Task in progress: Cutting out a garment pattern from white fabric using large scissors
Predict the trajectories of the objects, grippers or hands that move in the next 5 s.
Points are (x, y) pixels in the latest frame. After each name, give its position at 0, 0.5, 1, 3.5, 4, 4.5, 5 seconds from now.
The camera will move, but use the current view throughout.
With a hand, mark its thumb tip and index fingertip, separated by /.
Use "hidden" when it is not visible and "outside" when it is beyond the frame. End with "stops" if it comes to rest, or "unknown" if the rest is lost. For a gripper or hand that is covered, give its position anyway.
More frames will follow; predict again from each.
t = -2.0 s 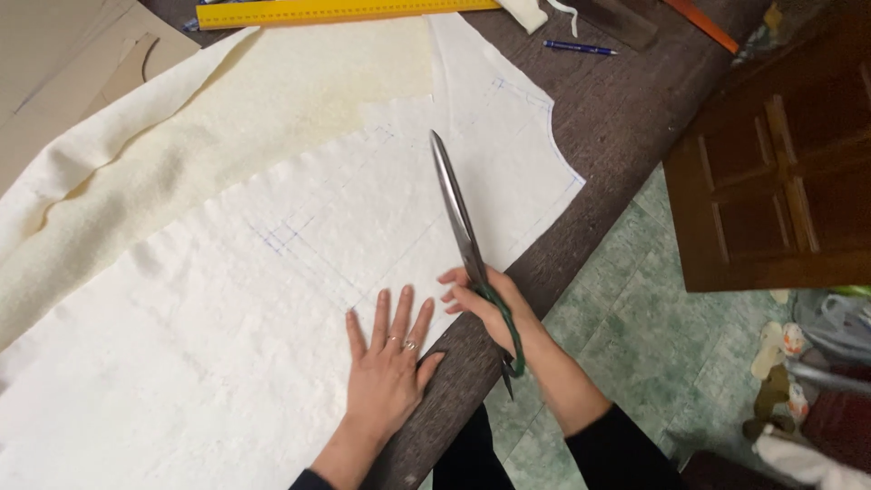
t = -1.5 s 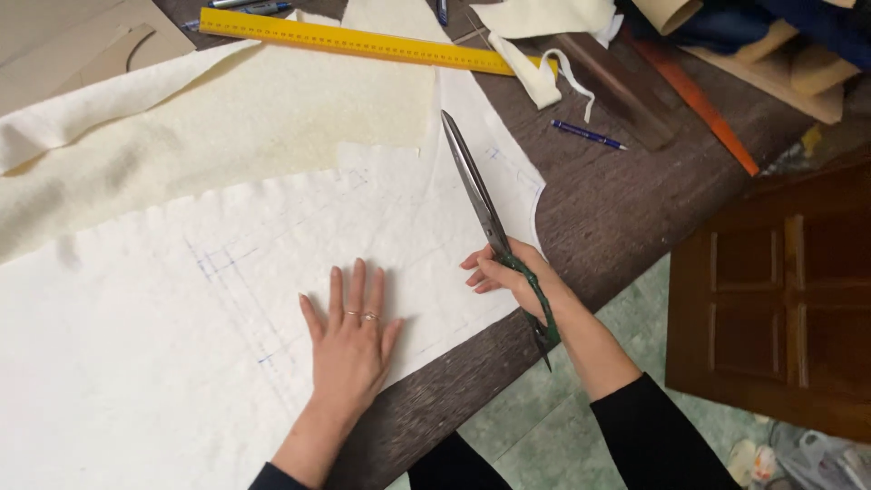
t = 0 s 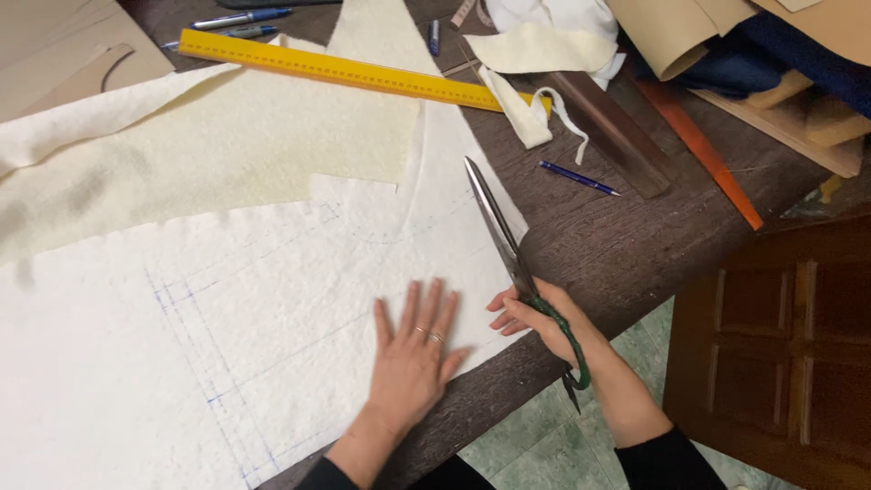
large green-handled scissors: (523, 279) (490, 305) (393, 466) hidden hidden outside outside
left hand: (474, 352)/(460, 292) (232, 335)/(184, 295) (177, 477)/(161, 431) outside stops
right hand: (506, 300)/(496, 309) (473, 327)/(480, 329) outside unknown

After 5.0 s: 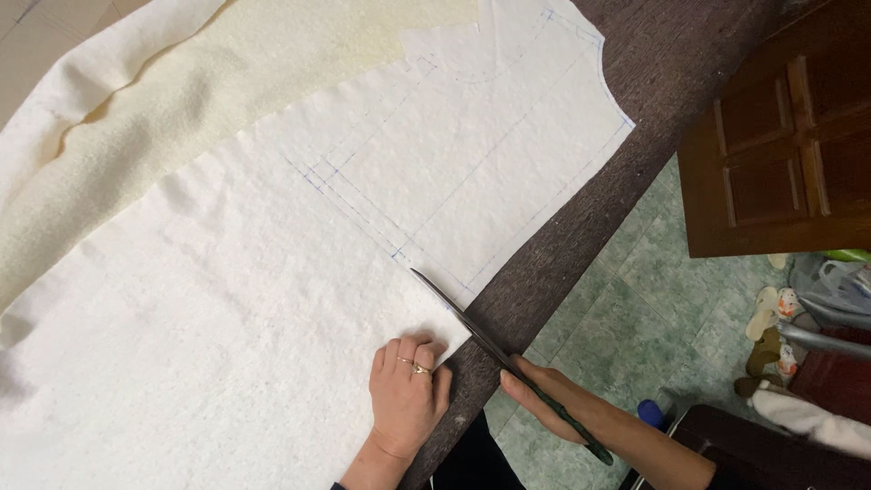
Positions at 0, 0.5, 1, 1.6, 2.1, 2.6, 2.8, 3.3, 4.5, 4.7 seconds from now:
large green-handled scissors: (502, 358) (499, 357) (499, 356) (501, 356) (499, 357) (498, 357) (495, 353) (493, 349) (487, 344) (486, 345)
right hand: (495, 440)/(475, 428) (494, 371)/(482, 380) (496, 372)/(498, 389) (498, 370)/(503, 392) (494, 372)/(505, 395) (493, 371)/(499, 393) (489, 365)/(476, 369) (485, 364)/(496, 389) (478, 356)/(479, 367) (476, 356)/(484, 381)

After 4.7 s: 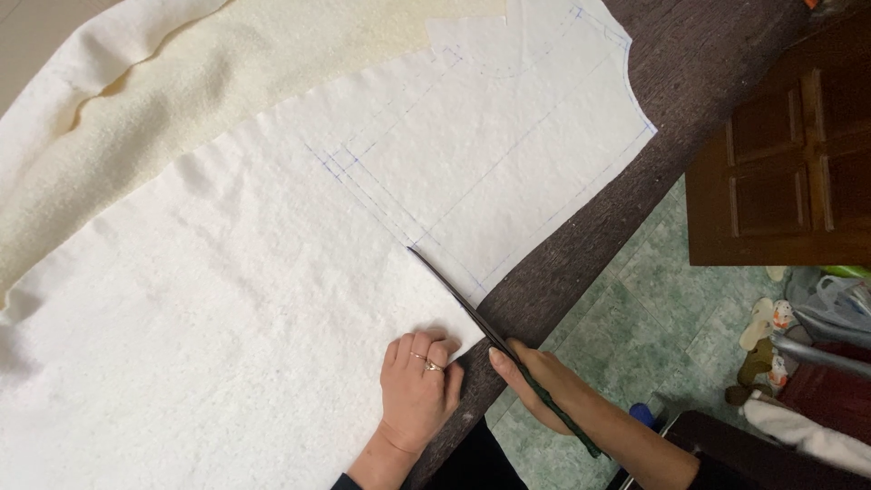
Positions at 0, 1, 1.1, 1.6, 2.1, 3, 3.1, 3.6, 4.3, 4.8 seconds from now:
large green-handled scissors: (498, 342) (489, 332) (488, 332) (493, 335) (498, 343) (631, 90) (626, 75) (601, 69) (579, 58) (577, 60)
left hand: (453, 356)/(454, 348) (450, 357)/(451, 351) (450, 356)/(452, 351) (452, 357)/(451, 351) (449, 361)/(437, 336) (416, 220)/(360, 187) (437, 209)/(379, 175) (516, 187)/(467, 151) (358, 341)/(288, 345) (361, 332)/(292, 334)
right hand: (489, 352)/(494, 377) (476, 341)/(470, 358) (476, 339)/(474, 358) (475, 340)/(467, 349) (498, 361)/(491, 357) (609, 114)/(614, 130) (606, 102)/(610, 118) (591, 92)/(587, 108) (571, 82)/(570, 103) (569, 84)/(570, 102)

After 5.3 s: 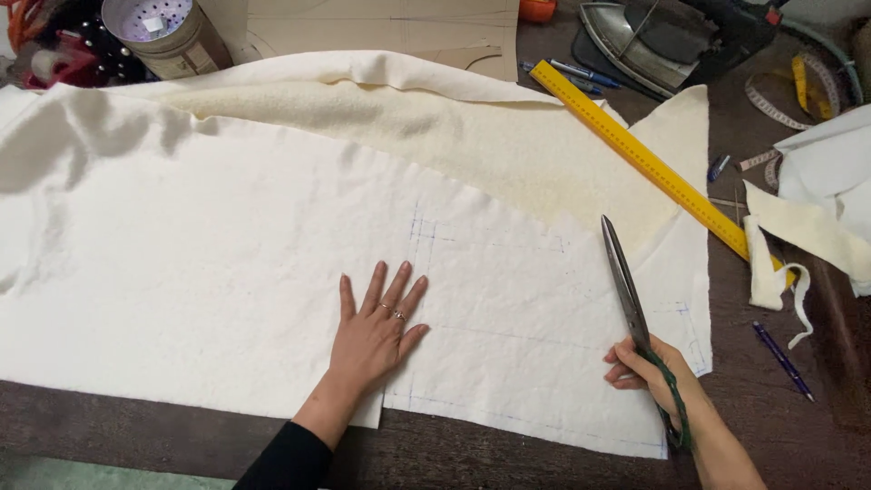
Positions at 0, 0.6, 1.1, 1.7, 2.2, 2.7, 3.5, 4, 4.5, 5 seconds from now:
large green-handled scissors: (640, 338) (641, 336) (646, 345) (754, 441) (753, 436) (772, 443) (759, 436) (765, 433) (766, 438) (733, 339)
left hand: (427, 329)/(425, 280) (333, 363)/(316, 306) (310, 351)/(286, 298) (467, 354)/(462, 297) (543, 371)/(553, 313) (616, 353)/(613, 349) (700, 351)/(687, 340) (711, 241)/(729, 198) (631, 345)/(620, 288) (480, 276)/(454, 232)
right hand: (617, 346)/(613, 356) (617, 348)/(613, 358) (623, 354)/(621, 366) (723, 435)/(731, 450) (725, 435)/(732, 441) (739, 431)/(747, 451) (738, 442)/(747, 455) (746, 446)/(753, 456) (740, 441)/(747, 454) (709, 352)/(707, 360)

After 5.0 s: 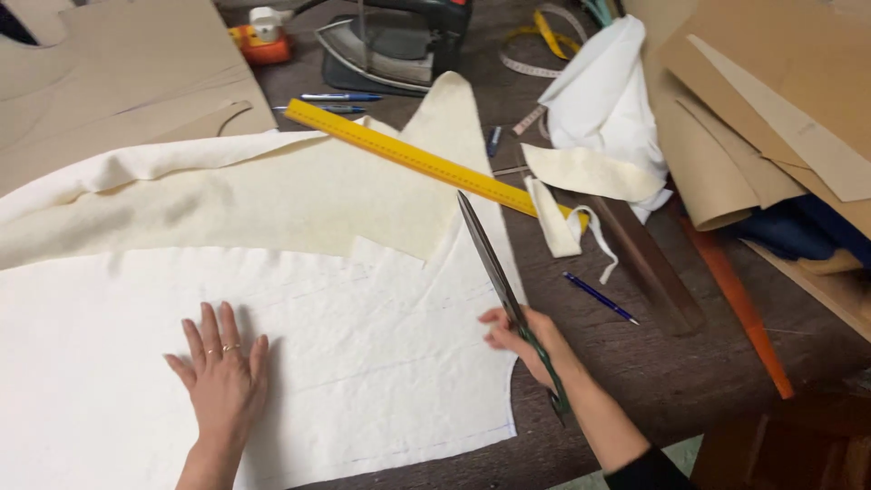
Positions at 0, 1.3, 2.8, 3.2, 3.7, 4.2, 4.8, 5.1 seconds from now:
large green-handled scissors: (513, 308) (607, 447) (574, 400) (574, 399) (572, 398) (571, 395) stops
left hand: (263, 339)/(226, 305) (505, 336)/(492, 287) (501, 326)/(490, 282) stops
right hand: (494, 329)/(500, 335) (619, 453)/(595, 478) (573, 411)/(579, 396) (575, 409)/(577, 401) (574, 408)/(582, 394) (571, 405)/(574, 395) (567, 403)/(560, 410) (564, 399)/(572, 394)

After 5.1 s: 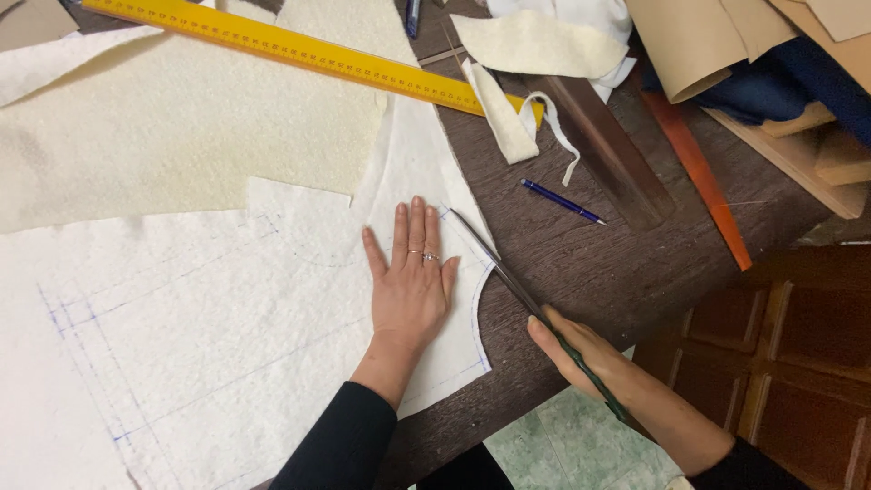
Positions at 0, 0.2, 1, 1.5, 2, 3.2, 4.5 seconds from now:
large green-handled scissors: (536, 312) (534, 310) (533, 308) (525, 299) (524, 298) (512, 280) (512, 290)
right hand: (535, 323)/(542, 310) (535, 322)/(539, 316) (528, 315)/(536, 317) (508, 305)/(519, 314) (507, 302)/(513, 310) (497, 287)/(518, 288) (495, 299)/(516, 314)

